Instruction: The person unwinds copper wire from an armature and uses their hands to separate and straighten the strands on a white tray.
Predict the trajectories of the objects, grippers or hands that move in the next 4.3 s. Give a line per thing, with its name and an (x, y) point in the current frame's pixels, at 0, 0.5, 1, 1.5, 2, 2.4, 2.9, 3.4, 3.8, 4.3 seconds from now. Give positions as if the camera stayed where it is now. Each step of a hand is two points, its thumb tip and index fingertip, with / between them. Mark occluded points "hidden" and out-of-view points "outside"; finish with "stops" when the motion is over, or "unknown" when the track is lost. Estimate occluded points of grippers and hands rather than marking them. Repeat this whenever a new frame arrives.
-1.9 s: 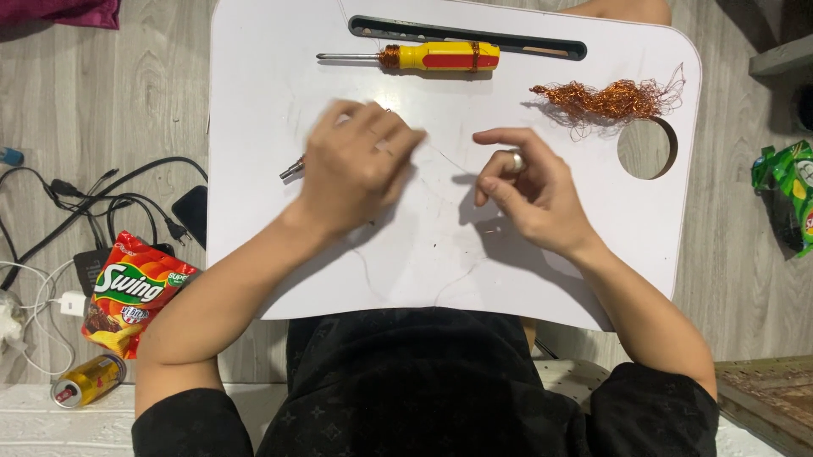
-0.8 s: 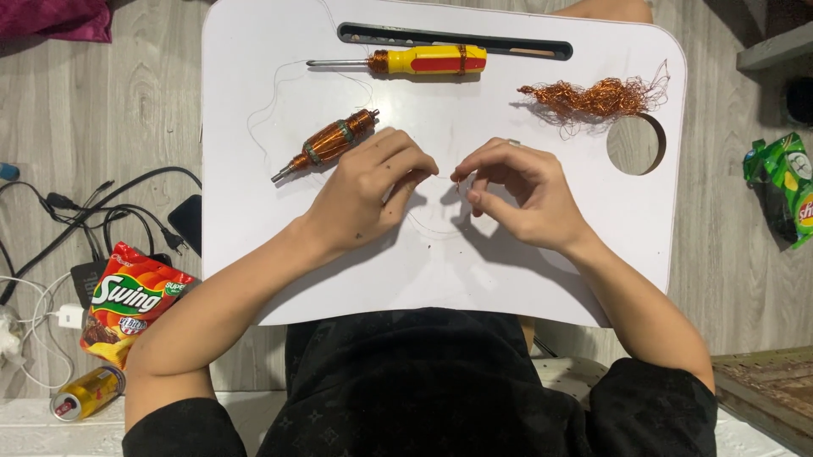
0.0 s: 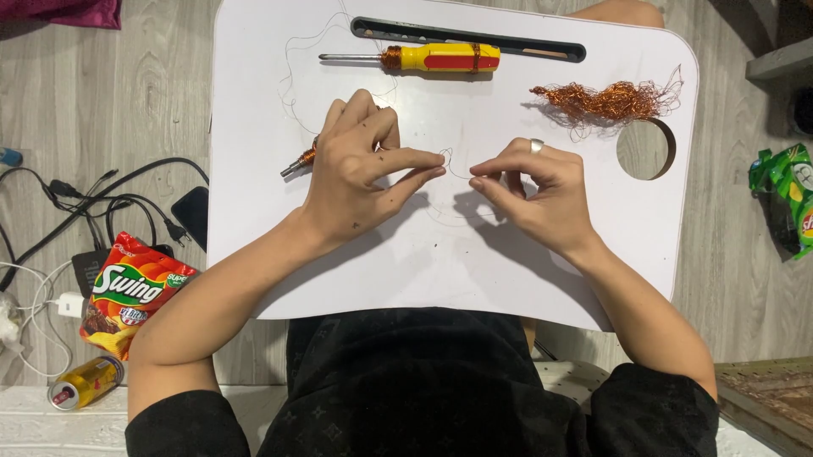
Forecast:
thin copper wire strand: (456, 171) (449, 187) (452, 181) (453, 184) (456, 179) (461, 171) (457, 166) (463, 180) (463, 181) (464, 173)
left hand: (444, 163)/(440, 164) (447, 183)/(438, 182) (444, 171)/(436, 172) (448, 180)/(437, 178) (447, 178)/(437, 186) (446, 175)/(440, 174) (438, 161)/(439, 161) (447, 173)/(451, 167) (465, 197)/(455, 182) (459, 180)/(467, 171)
right hand: (471, 179)/(472, 173) (459, 192)/(460, 185) (464, 183)/(469, 183) (462, 186)/(465, 186) (468, 177)/(469, 177) (475, 171)/(476, 169) (474, 173)/(474, 161) (470, 177)/(467, 177) (473, 181)/(470, 175) (488, 171)/(468, 168)

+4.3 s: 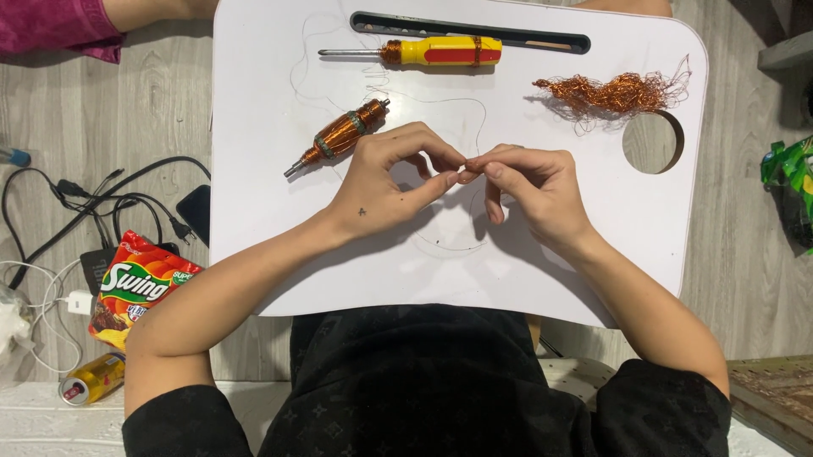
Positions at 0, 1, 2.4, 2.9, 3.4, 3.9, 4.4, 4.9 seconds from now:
thin copper wire strand: (465, 169) (468, 168) (460, 158) (473, 166) (482, 221) (484, 224) (454, 204) (451, 211)
left hand: (460, 175)/(468, 166) (455, 176)/(469, 161) (441, 171)/(467, 139) (456, 175)/(466, 162) (464, 227)/(466, 227) (459, 224)/(459, 224) (453, 195)/(461, 189) (440, 189)/(459, 177)
right hand: (490, 166)/(469, 163) (474, 173)/(467, 166) (473, 169)/(474, 157) (498, 149)/(496, 140) (578, 148)/(568, 160) (613, 127)/(562, 140) (333, 14)/(359, 34) (217, 175)/(277, 197)

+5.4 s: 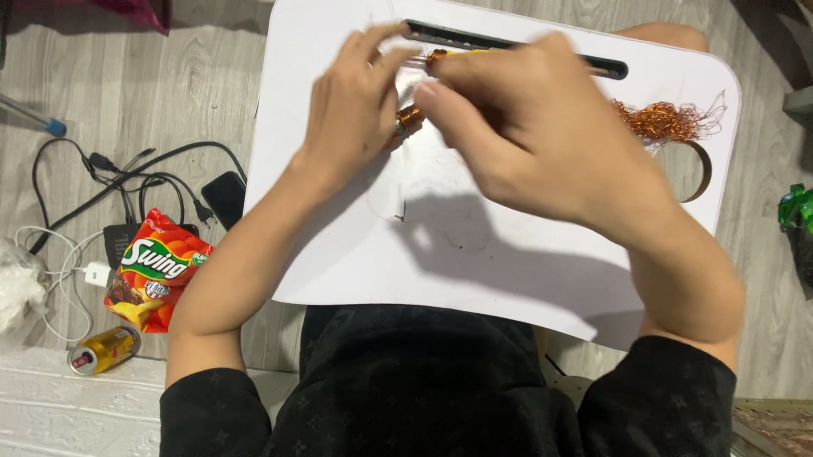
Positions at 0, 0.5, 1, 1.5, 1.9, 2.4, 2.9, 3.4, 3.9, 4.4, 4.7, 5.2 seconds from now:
thin copper wire strand: (426, 171) (451, 204) (524, 217) (417, 217) (337, 163) (335, 180) (343, 177) (354, 173) (369, 169) stops
black smartphone: (225, 201) (225, 201) (225, 201) (225, 201) (225, 201) (215, 208) (180, 189) (178, 181) (182, 172) (171, 173) (165, 175) (165, 182)
left hand: (394, 83)/(406, 48) (328, 119)/(362, 116) (303, 178)/(318, 146) (221, 237)/(208, 202) (251, 213)/(203, 198) (263, 219)/(192, 207) (212, 204)/(175, 177) (218, 200)/(168, 165) (216, 202)/(157, 164) (200, 196)/(157, 156) (194, 192)/(155, 159) (179, 177)/(166, 168)
right hand: (419, 93)/(479, 144) (606, 135)/(586, 167) (777, 225)/(761, 240) (763, 202)/(770, 210) (746, 199)/(754, 213) (696, 193)/(696, 204) (706, 186)/(705, 178) (707, 181)/(709, 168) (752, 152)/(750, 149) stops

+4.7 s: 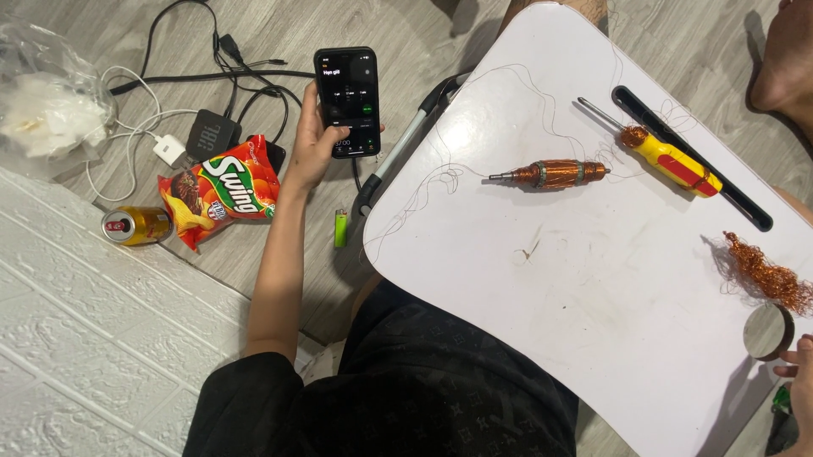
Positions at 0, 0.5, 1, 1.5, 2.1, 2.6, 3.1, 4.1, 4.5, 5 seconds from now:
copper-wound motor armature: (558, 174) (558, 174) (558, 174) (558, 174) (558, 174) (558, 174) (558, 174) (660, 259) (639, 243) (624, 249)
thin copper wire strand: (445, 175) (443, 174) (444, 173) (444, 172) (420, 168) (425, 164) (439, 168) (655, 296) (621, 317) (626, 296)
black smartphone: (348, 102) (348, 109) (351, 106) (351, 108) (341, 134) (327, 169) (402, 178) stops
left hand: (347, 126)/(332, 79) (349, 108)/(339, 92) (350, 106)/(339, 88) (367, 124)/(340, 94) (292, 95)/(350, 97) (323, 117)/(315, 141) (418, 65)/(411, 90) (675, 270)/(662, 273) (658, 254)/(674, 242) (656, 276)/(646, 262)
right hand: (800, 338)/(800, 334) (800, 336)/(796, 333) (802, 337)/(794, 333) (801, 337)/(796, 334) (790, 333)/(784, 329) (795, 322)/(790, 318) (806, 308)/(799, 310) (661, 284)/(713, 253) (680, 276)/(698, 259) (647, 279)/(672, 266)

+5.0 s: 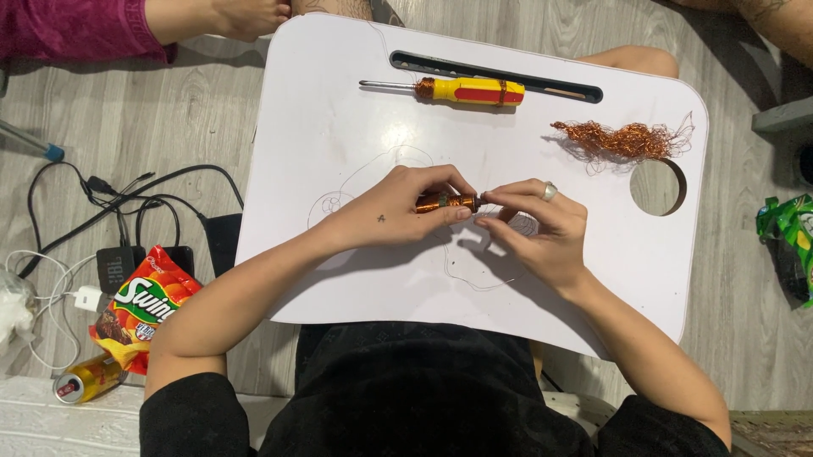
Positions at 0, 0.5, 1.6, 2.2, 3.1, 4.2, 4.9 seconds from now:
copper-wound motor armature: (432, 204) (431, 201) (430, 207) (430, 206) (427, 198) (403, 144) (420, 178)
thin copper wire strand: (467, 241) (467, 240) (462, 242) (463, 242) (474, 215) (516, 216) (430, 267)
left hand: (472, 214)/(473, 202) (472, 213)/(469, 201) (468, 224)/(467, 200) (469, 224)/(467, 202) (458, 217)/(467, 184) (425, 154)/(429, 124) (444, 166)/(453, 148)
right hand: (479, 217)/(487, 196) (487, 209)/(494, 200) (471, 217)/(472, 208) (470, 217)/(472, 206) (487, 204)/(488, 186) (646, 124)/(671, 120) (451, 256)/(448, 238)

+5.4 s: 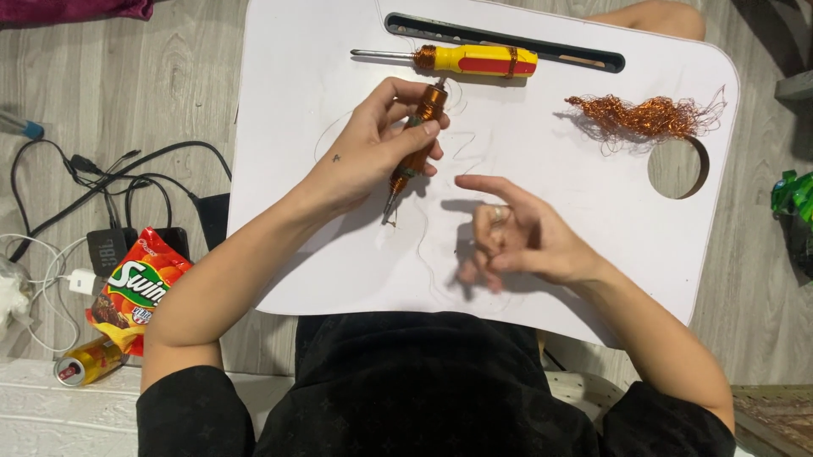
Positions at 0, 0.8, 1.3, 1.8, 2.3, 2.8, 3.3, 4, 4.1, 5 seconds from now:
copper-wound motor armature: (414, 147) (347, 86) (342, 69) (378, 93) (378, 99) (358, 114) stops
thin copper wire strand: (438, 279) (506, 216) (530, 208) (548, 201) (503, 208) (534, 209) (527, 232) (510, 199) (511, 196) (518, 181)
left hand: (438, 124)/(436, 105) (354, 41)/(369, 40) (362, 61)/(356, 40) (364, 110)/(368, 86) (375, 126)/(371, 68) (399, 267)/(390, 261) (452, 235)/(471, 218) (500, 207)/(505, 209) (502, 198)/(506, 203) (463, 181)/(474, 181)
right hand: (489, 266)/(457, 183) (797, 260)/(756, 195) unknown

